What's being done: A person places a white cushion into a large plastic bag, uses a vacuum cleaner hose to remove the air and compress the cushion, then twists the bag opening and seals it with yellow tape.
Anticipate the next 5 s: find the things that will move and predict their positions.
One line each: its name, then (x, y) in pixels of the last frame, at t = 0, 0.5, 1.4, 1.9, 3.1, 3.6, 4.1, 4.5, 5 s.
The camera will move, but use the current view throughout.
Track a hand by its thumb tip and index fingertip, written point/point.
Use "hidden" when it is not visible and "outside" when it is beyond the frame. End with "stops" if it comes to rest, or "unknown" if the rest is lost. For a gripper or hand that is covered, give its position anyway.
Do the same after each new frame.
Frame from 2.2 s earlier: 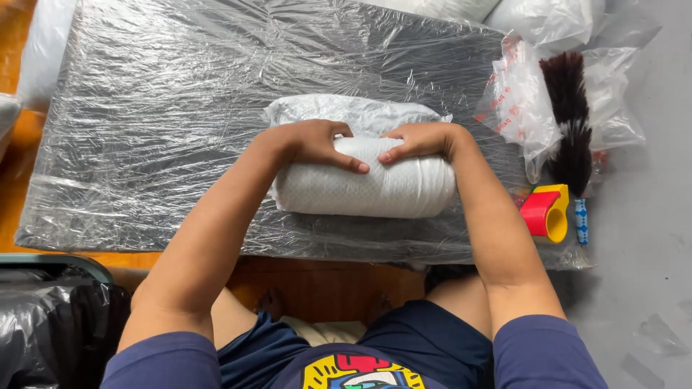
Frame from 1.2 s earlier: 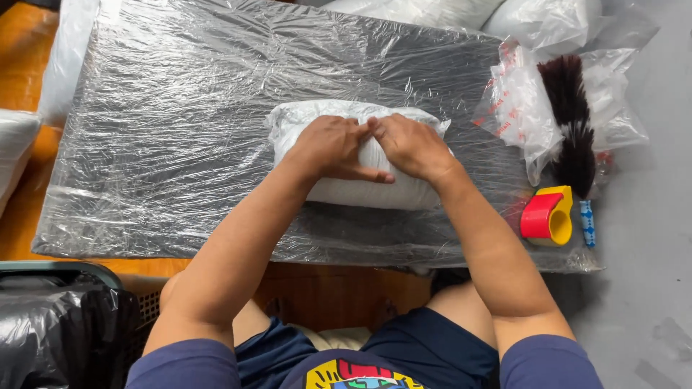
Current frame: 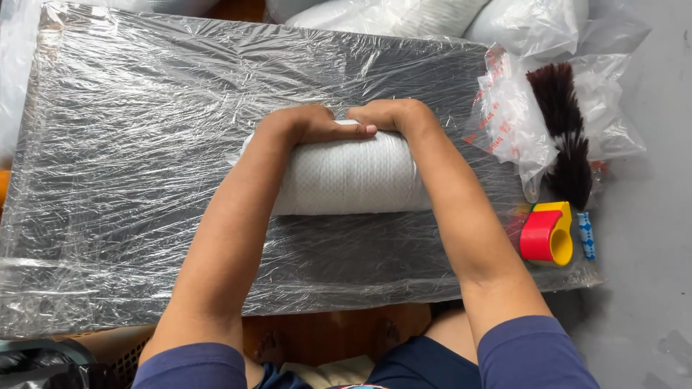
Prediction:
white cushion in clear plastic bag: (344, 169) (341, 178) (350, 232) (362, 233) (384, 209) (391, 215) (408, 212) (409, 211) (404, 205)
red and yellow tape dispenser: (546, 233) (546, 233) (546, 233) (546, 233) (546, 233) (546, 233) (556, 214) (562, 208) (639, 211)
left hand: (382, 140)/(334, 133) (371, 157)/(329, 138) (353, 301)/(352, 204) (352, 286)/(355, 219) (389, 234)/(407, 205) (395, 241)/(423, 224) (403, 241)/(431, 226) (405, 241)/(433, 225) (395, 225)/(427, 217)
right hand: (336, 120)/(359, 133) (344, 128)/(357, 141) (368, 250)/(377, 217) (373, 274)/(400, 199) (415, 240)/(433, 218) (412, 259)/(441, 229) (536, 217)/(568, 215) (551, 212)/(559, 223) outside/(680, 215)

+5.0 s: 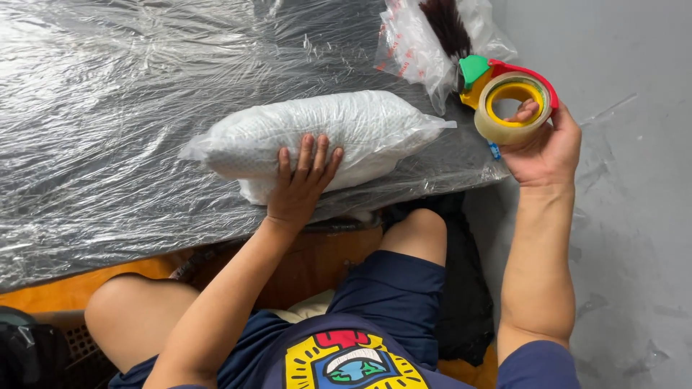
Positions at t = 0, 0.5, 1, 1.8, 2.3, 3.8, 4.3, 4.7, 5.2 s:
white cushion in clear plastic bag: (319, 143) (310, 148) (301, 152) (310, 152) (306, 143) (320, 166) (318, 167) (317, 163) (310, 164)
red and yellow tape dispenser: (510, 103) (420, 99) (344, 114) (333, 121) (324, 143) (353, 263) (349, 260) (345, 285) (461, 136)
left hand: (317, 166)/(339, 147) (321, 169)/(339, 149) (322, 171)/(337, 150) (312, 166)/(316, 138) (306, 149)/(308, 123) (311, 204)/(316, 153) (340, 220)/(316, 158) (339, 218)/(314, 155) (328, 220)/(308, 151)
right hand: (550, 99)/(539, 97) (463, 71)/(439, 75) (351, 81)/(339, 99) (328, 96)/(326, 114) (303, 140)/(317, 161) (364, 285)/(357, 275) (356, 278)/(350, 273) (357, 292)/(349, 289) (446, 152)/(461, 150)

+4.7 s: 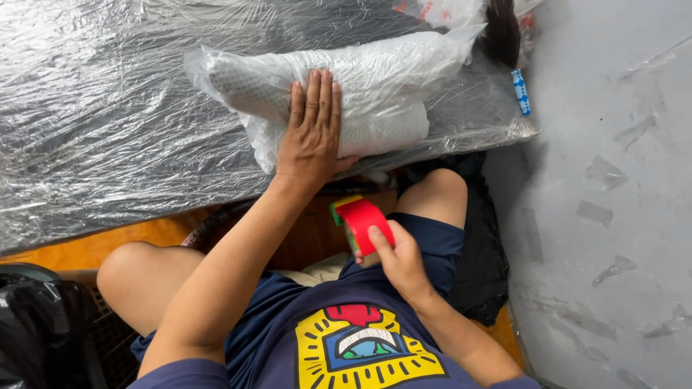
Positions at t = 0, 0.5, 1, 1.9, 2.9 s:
white cushion in clear plastic bag: (335, 98) (328, 100) (328, 98) (317, 120) (301, 131)
red and yellow tape dispenser: (362, 228) (485, 81) (484, 89) stops
left hand: (357, 160)/(333, 87) (346, 163)/(327, 83) (345, 162)/(326, 82) (303, 177)/(331, 100) (276, 144)/(219, 125)
right hand: (376, 231)/(367, 230) (468, 99)/(484, 97) (443, 48)/(451, 20) (332, 93)/(344, 57) (362, 106)/(355, 91)

